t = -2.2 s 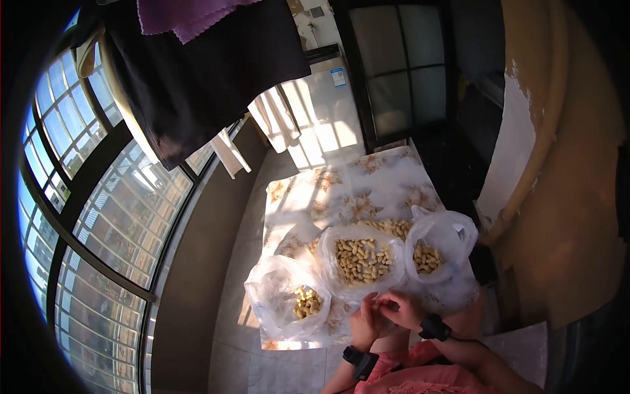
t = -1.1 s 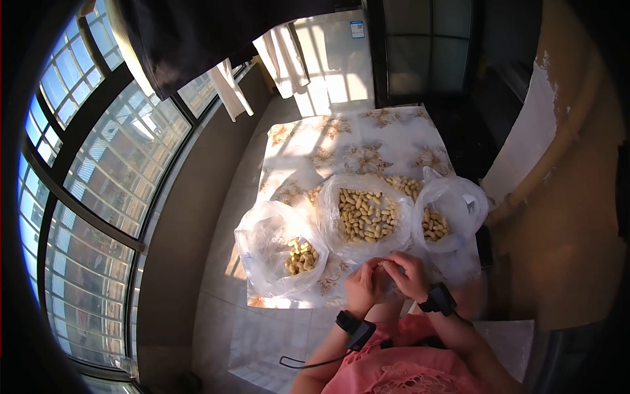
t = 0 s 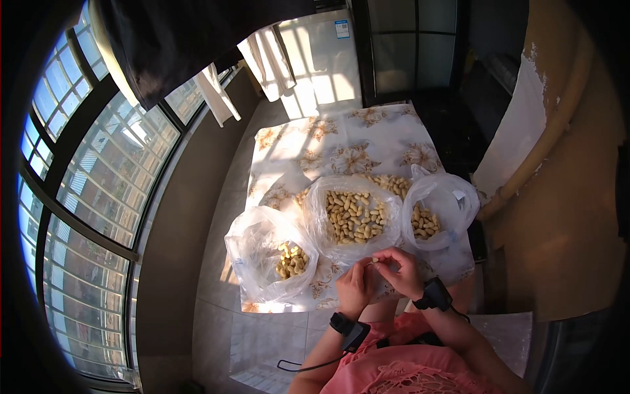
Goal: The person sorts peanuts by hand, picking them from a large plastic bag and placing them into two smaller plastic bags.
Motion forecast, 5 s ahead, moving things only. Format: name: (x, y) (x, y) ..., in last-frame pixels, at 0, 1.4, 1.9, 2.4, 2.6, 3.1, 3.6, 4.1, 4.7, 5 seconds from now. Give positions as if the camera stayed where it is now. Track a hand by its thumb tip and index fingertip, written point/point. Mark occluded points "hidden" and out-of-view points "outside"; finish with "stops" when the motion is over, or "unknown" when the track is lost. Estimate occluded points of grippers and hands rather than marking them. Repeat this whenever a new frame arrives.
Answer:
peanut in shell: (375, 260) (376, 260) (377, 261) (377, 260) (377, 261) (376, 261) (376, 259) (405, 246) hidden hidden
right hand: (378, 265)/(376, 256) (379, 265)/(378, 256) (379, 264)/(379, 258) (379, 264)/(379, 257) (379, 263)/(379, 257) (378, 263)/(379, 257) (380, 264)/(379, 257) (404, 250)/(410, 243) (419, 257)/(433, 245) (424, 257)/(435, 251)

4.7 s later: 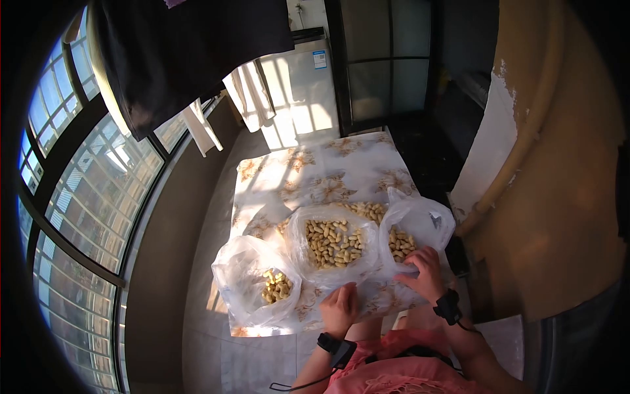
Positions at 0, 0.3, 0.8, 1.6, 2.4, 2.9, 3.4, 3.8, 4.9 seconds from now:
handful of peanuts: hidden hidden hidden hidden hidden (340, 261) (350, 262) (370, 277) (359, 280)
left hand: (352, 289)/(353, 287) (353, 289)/(353, 287) (354, 290)/(354, 286) (356, 291)/(356, 289) (358, 294)/(357, 290) (357, 293)/(357, 289) (355, 291)/(354, 287) (359, 286)/(358, 283) (348, 272)/(361, 272)
right hand: (398, 276)/(409, 264) (403, 275)/(412, 269) (397, 266)/(402, 259) (340, 262)/(349, 244) (339, 267)/(343, 258) (339, 264)/(341, 258) (351, 264)/(352, 259) (371, 280)/(371, 275) (354, 284)/(356, 273)

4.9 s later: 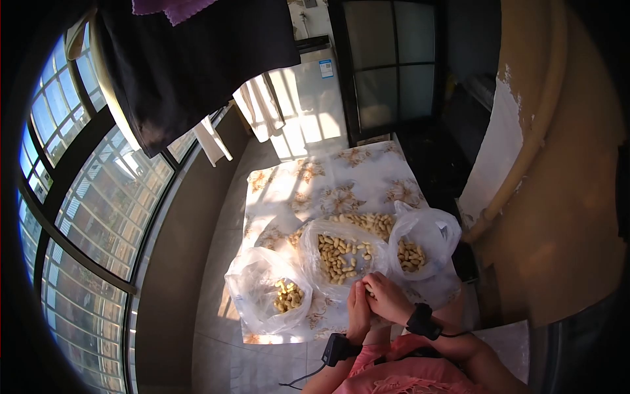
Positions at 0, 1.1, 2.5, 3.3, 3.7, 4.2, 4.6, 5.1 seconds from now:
handful of peanuts: (368, 290) (368, 300) hidden (350, 292) hidden hidden hidden hidden
peanut in shell: hidden (370, 290) (362, 281) (366, 279) (368, 277) hidden hidden hidden
left hand: (357, 282)/(370, 282) (355, 281)/(372, 280) (352, 284)/(351, 280) (355, 282)/(353, 280) (359, 288)/(357, 283) (354, 286)/(352, 285) stops
right hand: (363, 293)/(365, 283) (371, 294)/(371, 286) (362, 285)/(364, 280) (368, 281)/(368, 275) (370, 280)/(369, 275) (368, 306)/(370, 302) (367, 305)/(368, 299) (379, 289)/(377, 286)

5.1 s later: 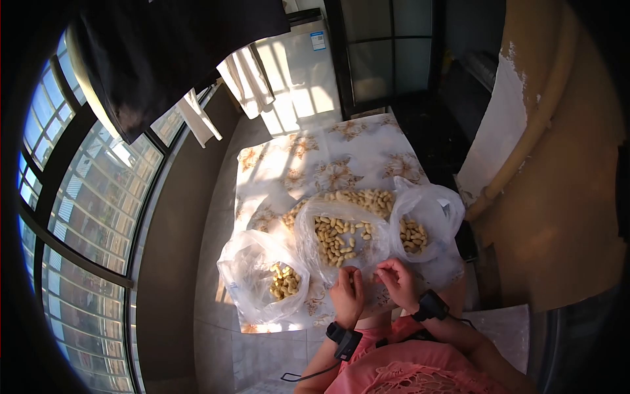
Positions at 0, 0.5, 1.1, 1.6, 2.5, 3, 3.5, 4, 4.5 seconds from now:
peanut in shell: hidden hidden (374, 273) (374, 273) (374, 273) (374, 273) (390, 262) hidden hidden
right hand: (380, 272)/(378, 268) (371, 286)/(370, 273) (376, 280)/(376, 267) (376, 279)/(376, 267) (376, 279)/(377, 267) (375, 279)/(377, 267) (390, 267)/(393, 256) (396, 252)/(400, 244) (359, 283)/(358, 274)

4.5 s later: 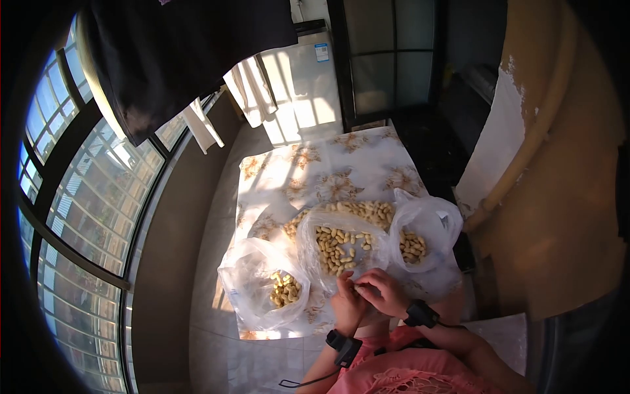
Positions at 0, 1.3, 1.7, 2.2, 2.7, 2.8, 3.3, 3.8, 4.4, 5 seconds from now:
peanut in shell: hidden (365, 279) (364, 279) (365, 280) (364, 279) (366, 280) (366, 280) (363, 278) (284, 289) hidden
left hand: (362, 285)/(349, 274) (361, 282)/(359, 280) (361, 282)/(358, 278) (360, 282)/(358, 278) (364, 282)/(359, 280) (365, 282)/(358, 284) (363, 282)/(358, 287) (361, 282)/(357, 278) (367, 285)/(360, 277) (361, 284)/(354, 277)
right hand: (359, 291)/(358, 283) (369, 283)/(371, 276) (369, 283)/(370, 276) (369, 284)/(368, 276) (368, 283)/(367, 274) (368, 283)/(367, 274) (367, 283)/(367, 274) (369, 284)/(368, 275) (286, 292)/(289, 287) (351, 278)/(349, 273)

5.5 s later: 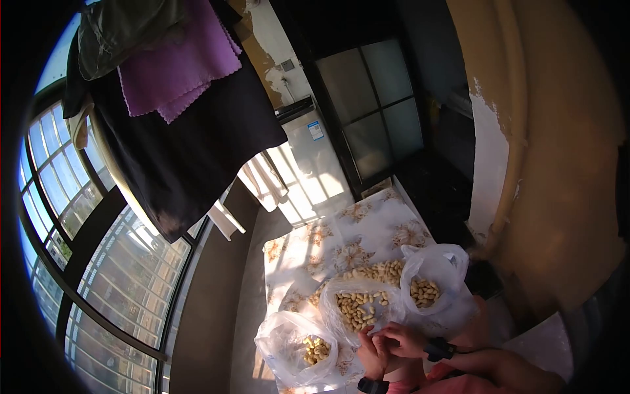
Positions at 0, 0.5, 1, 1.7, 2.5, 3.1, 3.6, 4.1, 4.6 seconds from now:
peanut in shell: hidden hidden hidden (385, 329) (386, 329) (391, 324) (385, 328) (318, 348) hidden
right hand: (382, 347)/(375, 337) (383, 347)/(379, 339) (385, 344)/(383, 337) (388, 331)/(388, 326) (388, 330)/(387, 325) (392, 326)/(389, 322) (388, 331)/(386, 326) (324, 352)/(319, 346) (381, 331)/(376, 328)

